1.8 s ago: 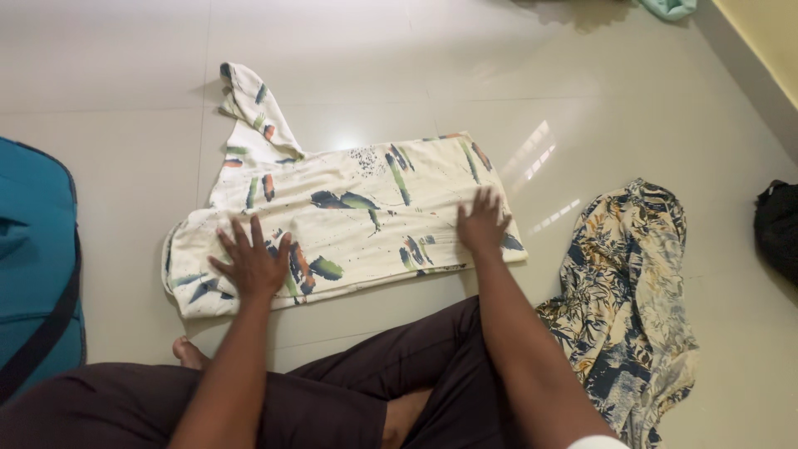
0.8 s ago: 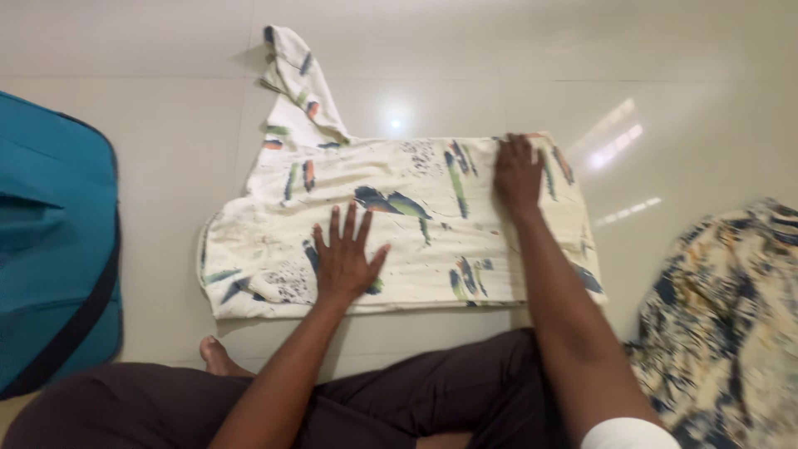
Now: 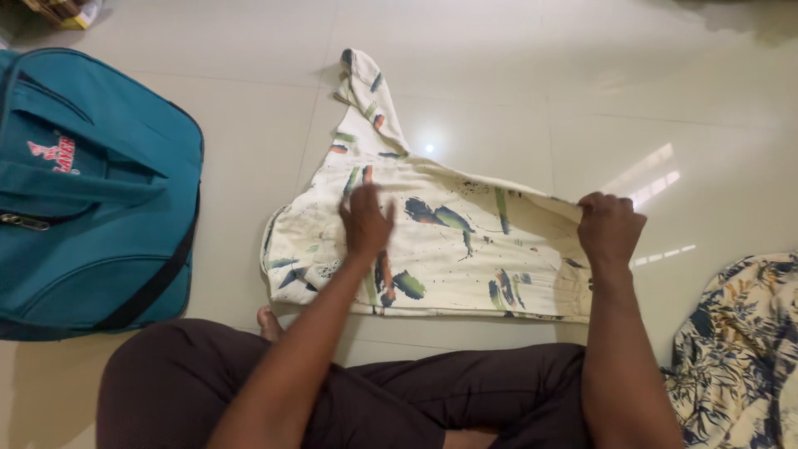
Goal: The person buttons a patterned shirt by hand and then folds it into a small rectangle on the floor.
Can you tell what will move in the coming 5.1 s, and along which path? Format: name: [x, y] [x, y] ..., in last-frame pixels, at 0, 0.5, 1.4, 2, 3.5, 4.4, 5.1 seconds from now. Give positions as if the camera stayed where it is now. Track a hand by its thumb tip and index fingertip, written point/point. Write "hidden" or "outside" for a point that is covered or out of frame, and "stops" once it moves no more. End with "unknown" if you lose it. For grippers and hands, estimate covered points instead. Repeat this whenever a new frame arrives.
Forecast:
cream shirt with brushstroke print: [426, 239] [424, 231] [439, 267] [450, 245] [455, 263] [457, 272] [454, 264]
left hand: [392, 205]/[372, 187] [344, 140]/[324, 131] [316, 238]/[314, 229] [331, 162]/[322, 144] [326, 182]/[309, 178] [290, 307]/[305, 308] [327, 199]/[314, 191]
right hand: [587, 207]/[583, 207] [583, 174]/[576, 174] [618, 281]/[621, 276] [633, 182]/[633, 178] [457, 261]/[457, 252] [455, 275]/[453, 258] [458, 265]/[452, 254]

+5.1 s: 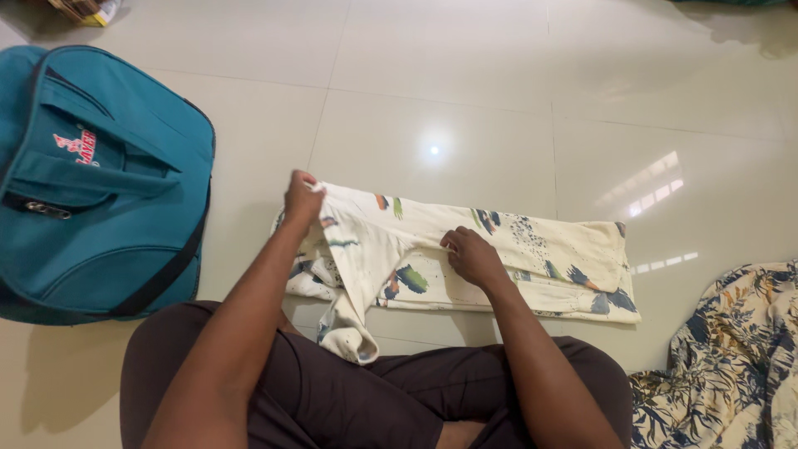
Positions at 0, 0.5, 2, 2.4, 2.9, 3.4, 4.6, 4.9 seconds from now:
cream shirt with brushstroke print: [449, 256] [445, 246] [454, 242] [443, 228] [443, 228] [443, 228] [443, 228] [445, 260]
left hand: [327, 192]/[314, 183] [328, 206]/[328, 177] [327, 189]/[326, 172] [394, 228]/[383, 197] [398, 226]/[388, 193] [396, 224]/[385, 192] [394, 207]/[384, 180] [349, 238]/[346, 219]
right hand: [452, 257]/[446, 246] [501, 252]/[498, 244] [504, 217]/[517, 195] [518, 203]/[534, 177] [522, 222]/[540, 196] [573, 213]/[592, 191] [448, 280]/[446, 272] [365, 334]/[383, 326]

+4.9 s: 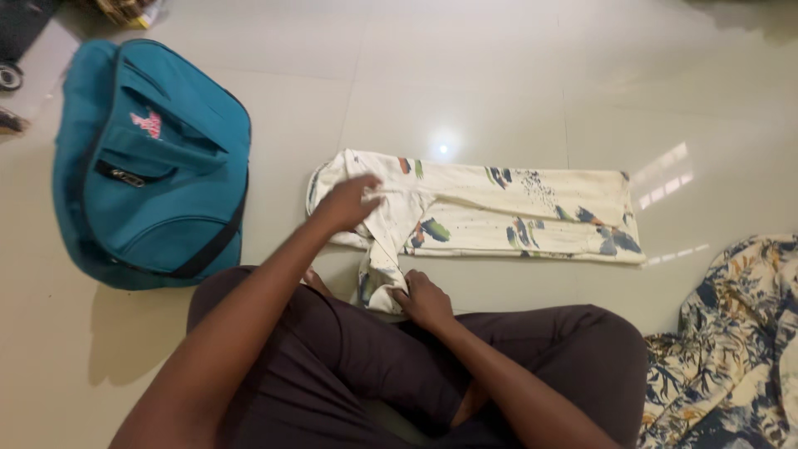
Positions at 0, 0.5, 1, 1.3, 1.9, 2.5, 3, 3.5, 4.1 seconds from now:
cream shirt with brushstroke print: [469, 212] [456, 213] [457, 207] [456, 208] [458, 209] [458, 203] [458, 203] [451, 202] [448, 200]
left hand: [378, 203]/[374, 187] [381, 260]/[388, 247] [396, 275]/[386, 257] [389, 215]/[389, 236] [413, 238]/[412, 229] [380, 221]/[393, 214] [367, 204]/[364, 197] [365, 205]/[363, 200] [359, 199]/[359, 195]
right hand: [394, 292]/[409, 287] [417, 267]/[413, 238] [409, 252]/[406, 244] [418, 240]/[415, 232] [420, 259]/[424, 227] [426, 341]/[406, 337] [518, 227]/[506, 236] [506, 269]/[506, 264] [516, 224]/[528, 213]

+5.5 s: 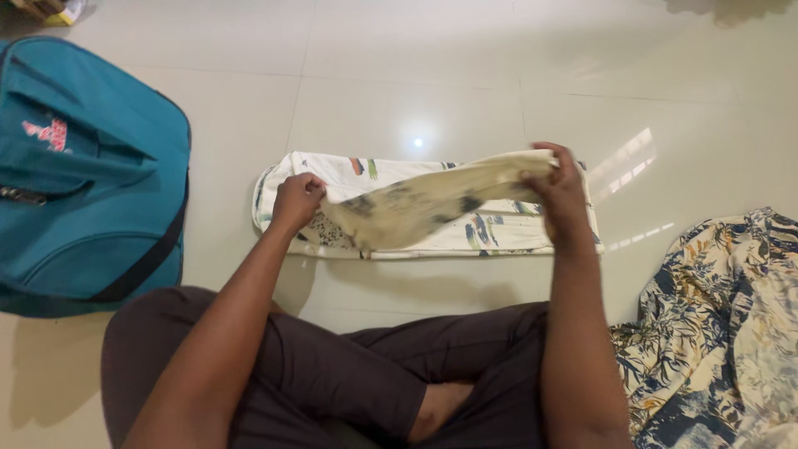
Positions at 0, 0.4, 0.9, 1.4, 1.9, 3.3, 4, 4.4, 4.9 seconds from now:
cream shirt with brushstroke print: [421, 210] [423, 192] [423, 191] [421, 195] [425, 192] [425, 193] [415, 188] stops
left hand: [323, 189]/[322, 189] [351, 152]/[340, 154] [332, 164]/[326, 148] [376, 220]/[366, 201] [378, 211]/[377, 202] [320, 168]/[291, 164] [313, 160]/[299, 124] [297, 156]/[286, 130] [413, 209]/[399, 170]
right hand: [522, 177]/[536, 147] [545, 171]/[564, 155] [553, 170]/[554, 164] [416, 217]/[413, 197] [429, 209]/[427, 207] [555, 172]/[563, 165] [549, 169]/[561, 163] [549, 170]/[560, 163] [504, 160]/[532, 142]

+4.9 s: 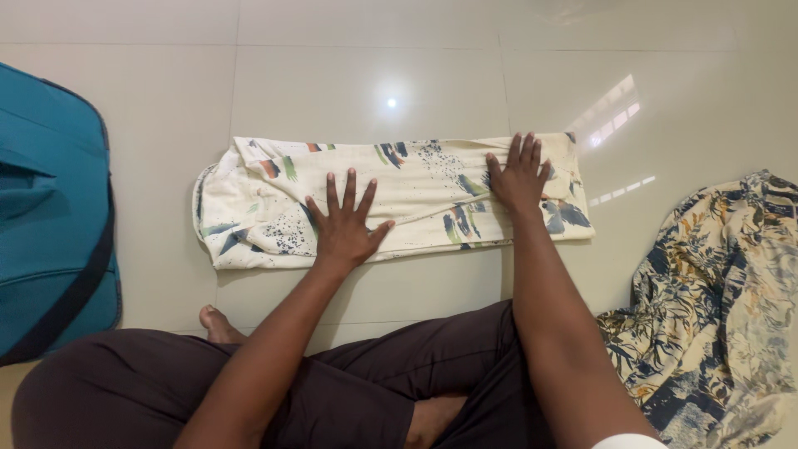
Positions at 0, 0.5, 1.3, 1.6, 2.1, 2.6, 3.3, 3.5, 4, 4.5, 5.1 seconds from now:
cream shirt with brushstroke print: [393, 200] [393, 200] [393, 200] [393, 200] [393, 200] [393, 200] [393, 200] [393, 200] [408, 206] [400, 205] [395, 203]
left hand: [392, 223]/[373, 179] [384, 208]/[362, 165] [309, 180]/[276, 153] [383, 201]/[364, 166] [384, 197]/[367, 163] [386, 195]/[368, 160] [364, 204]/[345, 172] [363, 206]/[345, 172] [360, 205]/[343, 172] [361, 204]/[345, 170] [485, 203]/[469, 166]
right hand: [490, 159]/[520, 137] [439, 164]/[451, 137] [459, 172]/[475, 141] [463, 167]/[483, 137] [548, 155]/[573, 143] [507, 172]/[522, 148] [513, 176]/[530, 152] [556, 167]/[562, 160] [587, 188]/[587, 189] [538, 182]/[552, 184] [558, 183]/[561, 172]

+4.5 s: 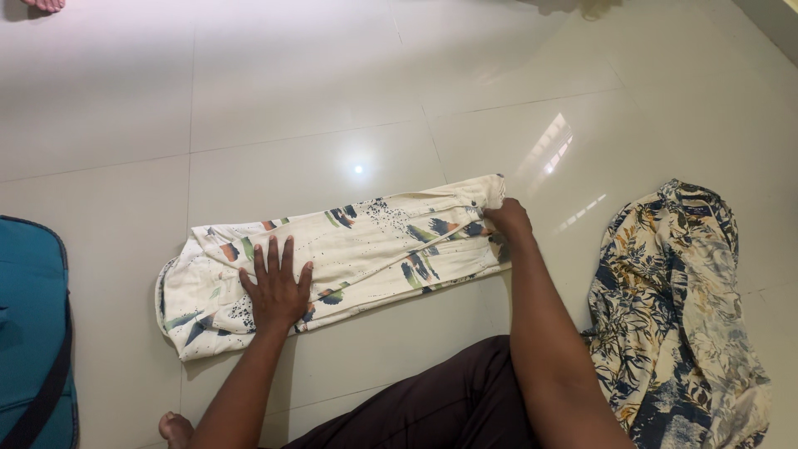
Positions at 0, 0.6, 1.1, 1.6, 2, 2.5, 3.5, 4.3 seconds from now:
cream shirt with brushstroke print: [347, 262] [338, 263] [290, 267] [284, 266] [292, 269] [292, 282] stops
left hand: [309, 268]/[288, 238] [429, 244]/[408, 212] [321, 224]/[358, 210] [310, 229]/[353, 212] [301, 237]/[337, 221] [337, 281]/[328, 259] [411, 202]/[406, 200] [411, 204]/[403, 203]
right hand: [482, 211]/[497, 210] [497, 211]/[499, 199] [347, 216]/[348, 200] [396, 224]/[401, 200] [381, 226]/[387, 199] [406, 276]/[414, 249] [380, 329]/[389, 273] [410, 249]/[413, 240]

